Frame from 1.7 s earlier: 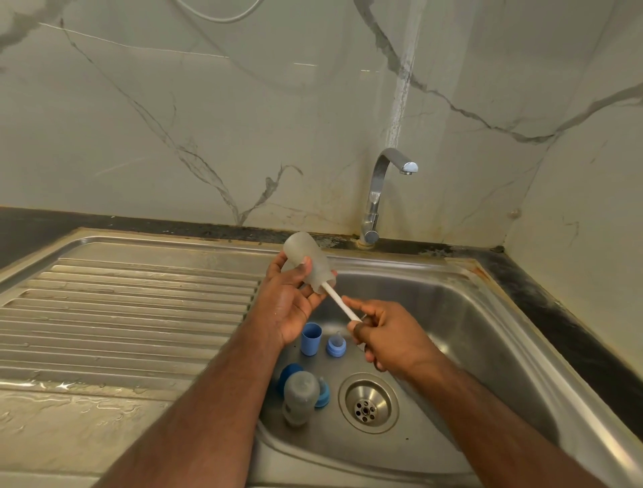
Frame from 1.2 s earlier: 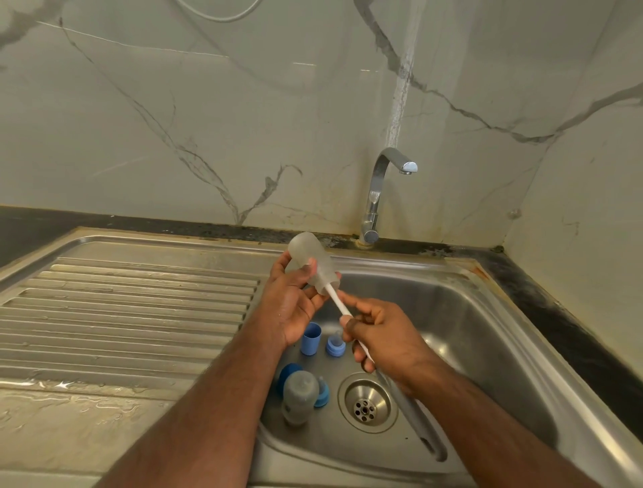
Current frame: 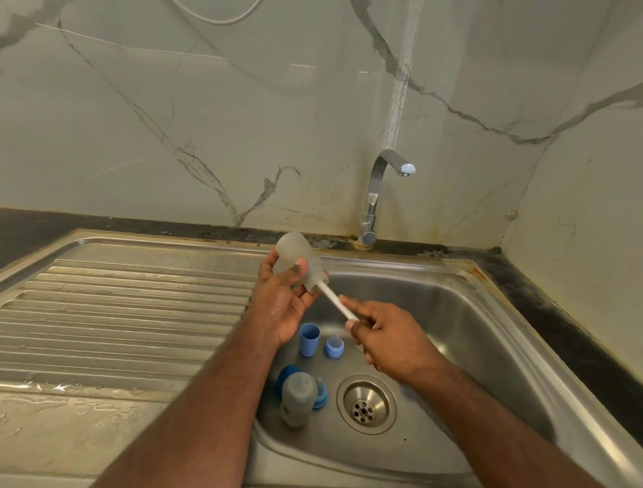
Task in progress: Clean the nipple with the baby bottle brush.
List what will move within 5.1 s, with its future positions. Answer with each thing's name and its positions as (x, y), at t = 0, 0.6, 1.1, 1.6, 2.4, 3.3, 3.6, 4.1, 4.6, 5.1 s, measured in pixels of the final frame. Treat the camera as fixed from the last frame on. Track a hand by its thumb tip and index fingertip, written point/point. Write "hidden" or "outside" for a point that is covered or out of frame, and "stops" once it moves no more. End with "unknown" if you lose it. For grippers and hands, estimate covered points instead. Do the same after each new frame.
translucent baby bottle: (301, 260) (296, 255) (297, 255) (294, 257) (302, 268) (307, 268) (311, 269) (311, 267) (303, 265) (305, 265)
white and grey bottle brush: (350, 315) (354, 325) (348, 325) (345, 316) (347, 326) (337, 292) (346, 318) (349, 320) (351, 315) (346, 320)
left hand: (308, 264)/(289, 248) (297, 257)/(294, 246) (296, 258)/(296, 246) (296, 259)/(294, 249) (307, 265)/(297, 254) (311, 264)/(299, 254) (318, 269)/(299, 252) (318, 269)/(296, 251) (312, 268)/(290, 249) (313, 268)/(290, 248)
right hand: (349, 316)/(339, 287) (344, 315)/(326, 298) (342, 319)/(327, 297) (345, 318)/(334, 293) (344, 317)/(335, 294) (350, 321)/(337, 276) (347, 319)/(330, 288) (346, 319)/(333, 292) (351, 315)/(341, 288) (342, 321)/(333, 295)

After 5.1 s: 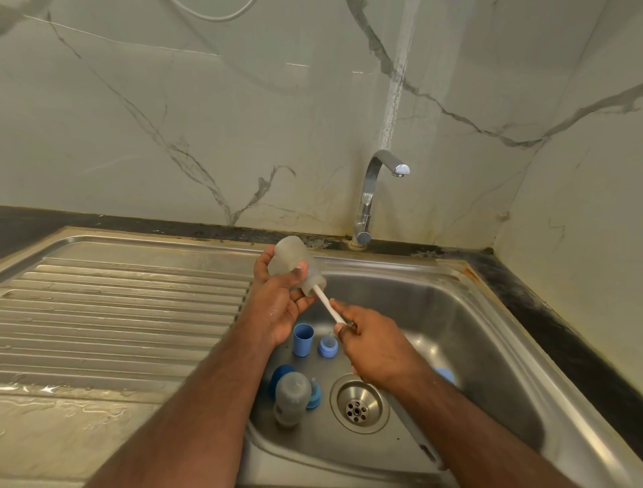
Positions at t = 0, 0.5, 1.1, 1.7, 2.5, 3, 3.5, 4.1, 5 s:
translucent baby bottle: (299, 265) (308, 264) (309, 263) (312, 269) (299, 260) (295, 255) (307, 278) (297, 269) (290, 256)
white and grey bottle brush: (340, 320) (340, 314) (342, 307) (342, 313) (346, 317) (348, 319) (349, 321) (345, 332) (337, 329)
left hand: (307, 268)/(284, 248) (312, 267)/(294, 249) (313, 267)/(296, 249) (323, 276)/(300, 249) (303, 262)/(285, 242) (300, 260)/(283, 238) (304, 261)/(296, 278) (300, 264)/(300, 272) (287, 257)/(297, 261)
right hand: (336, 321)/(327, 295) (335, 312)/(322, 288) (340, 308)/(329, 280) (342, 316)/(326, 290) (348, 320)/(332, 298) (346, 313)/(333, 292) (347, 321)/(336, 294) (337, 317)/(323, 299) (331, 314)/(318, 291)

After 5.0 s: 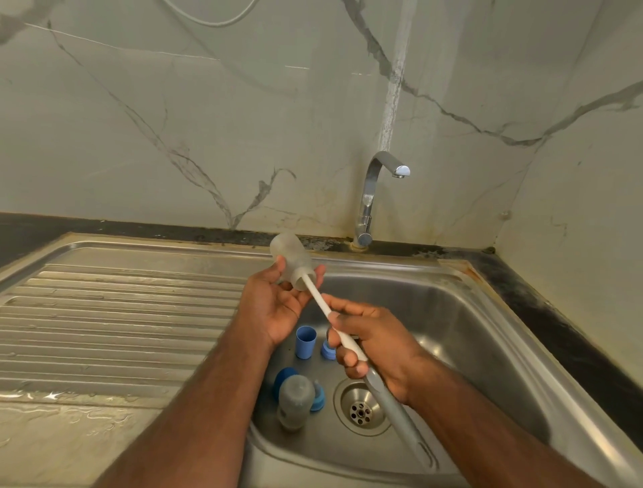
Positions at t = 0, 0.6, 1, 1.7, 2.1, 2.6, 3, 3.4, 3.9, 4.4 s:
translucent baby bottle: (292, 259) (294, 278) (297, 269) (279, 268) (279, 267) (282, 269) (288, 269) (288, 263) (281, 262) (278, 261)
white and grey bottle brush: (341, 331) (348, 324) (344, 334) (352, 321) (356, 310) (354, 312) (356, 311) (353, 312) (351, 317) (357, 305)
left hand: (289, 260)/(299, 263) (293, 258)/(292, 275) (294, 262)/(296, 268) (277, 262)/(272, 258) (287, 262)/(274, 258) (291, 265)/(271, 259) (296, 267)/(280, 257) (289, 262)/(285, 257) (281, 263)/(276, 261) (278, 261)/(279, 262)
right hand: (334, 317)/(321, 294) (344, 323)/(333, 298) (333, 318)/(318, 300) (356, 324)/(340, 302) (354, 310)/(346, 285) (350, 312)/(344, 285) (354, 310)/(347, 284) (351, 313)/(345, 286) (350, 318)/(340, 292) (356, 311)/(349, 288)

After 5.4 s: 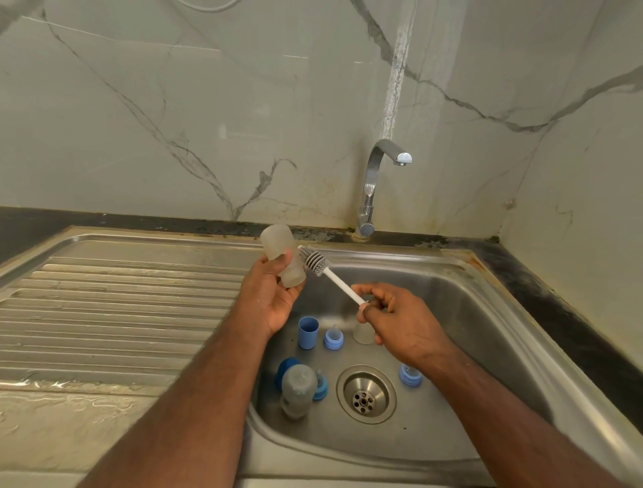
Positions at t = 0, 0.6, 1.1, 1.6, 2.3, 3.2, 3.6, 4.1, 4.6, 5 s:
translucent baby bottle: (283, 255) (283, 248) (282, 247) (289, 246) (300, 253) (319, 263) (324, 262) (321, 263) (325, 257) (320, 261)
white and grey bottle brush: (361, 302) (363, 299) (361, 302) (364, 298) (368, 291) (380, 290) (360, 293) (374, 289) (371, 292) (380, 287)
left hand: (292, 254)/(289, 253) (285, 248)/(291, 253) (284, 249)/(290, 252) (284, 257)/(293, 252) (305, 258)/(298, 257) (314, 272)/(304, 245) (318, 274)/(303, 253) (318, 277)/(302, 255) (311, 267)/(299, 256) (305, 258)/(297, 260)
right hand: (364, 303)/(351, 283) (363, 299)/(353, 277) (362, 302)/(351, 283) (363, 299)/(353, 273) (367, 291)/(360, 266) (381, 287)/(372, 261) (366, 290)/(354, 266) (377, 288)/(368, 262) (367, 291)/(360, 265) (376, 285)/(370, 259)

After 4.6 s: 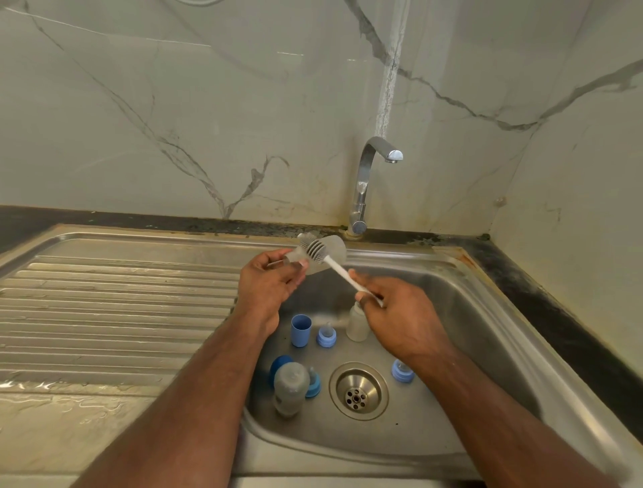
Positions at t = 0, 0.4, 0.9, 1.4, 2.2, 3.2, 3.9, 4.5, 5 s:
translucent baby bottle: (318, 255) (312, 258) (314, 257) (308, 259) (306, 254) (305, 253) (299, 257) (309, 263) (309, 263)
white and grey bottle brush: (363, 290) (371, 284) (378, 282) (373, 290) (363, 288) (377, 290) (352, 290) (351, 285) (357, 283)
left hand: (303, 264)/(291, 254) (297, 256)/(289, 258) (293, 254)/(287, 260) (304, 264)/(295, 252) (293, 255)/(289, 257) (300, 262)/(287, 248) (293, 255)/(292, 253) (307, 260)/(302, 251) (303, 257)/(300, 251)
right hand: (359, 289)/(352, 263) (367, 282)/(361, 257) (376, 281)/(374, 256) (368, 286)/(366, 262) (361, 286)/(355, 261) (373, 287)/(370, 265) (347, 288)/(342, 261) (350, 285)/(345, 258) (354, 283)/(350, 258)

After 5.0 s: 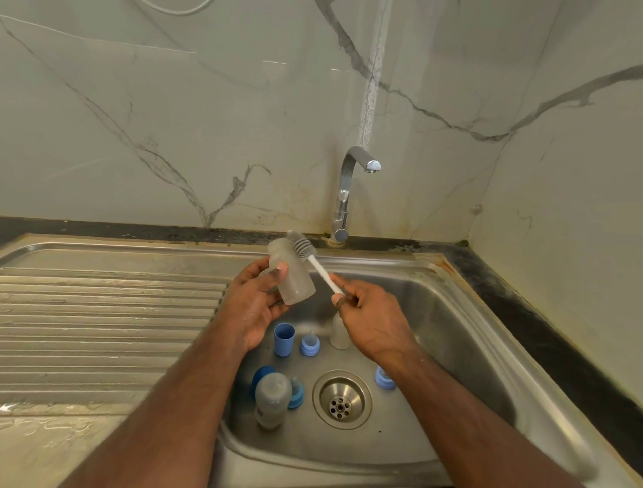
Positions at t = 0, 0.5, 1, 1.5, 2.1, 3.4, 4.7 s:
translucent baby bottle: (290, 272) (272, 265) (273, 269) (275, 268) (267, 270) (279, 267) (291, 278)
white and grey bottle brush: (338, 291) (331, 302) (333, 302) (340, 298) (343, 298) (337, 295) (345, 298)
left hand: (284, 265)/(281, 259) (268, 259)/(268, 258) (270, 261)/(266, 261) (273, 262)/(268, 262) (273, 263)/(253, 255) (269, 256)/(274, 266) (303, 296)/(283, 256)
right hand: (335, 291)/(331, 266) (329, 301)/(322, 276) (331, 303)/(324, 277) (337, 299)/(331, 274) (339, 296)/(335, 273) (332, 295)/(328, 269) (344, 294)/(338, 272)

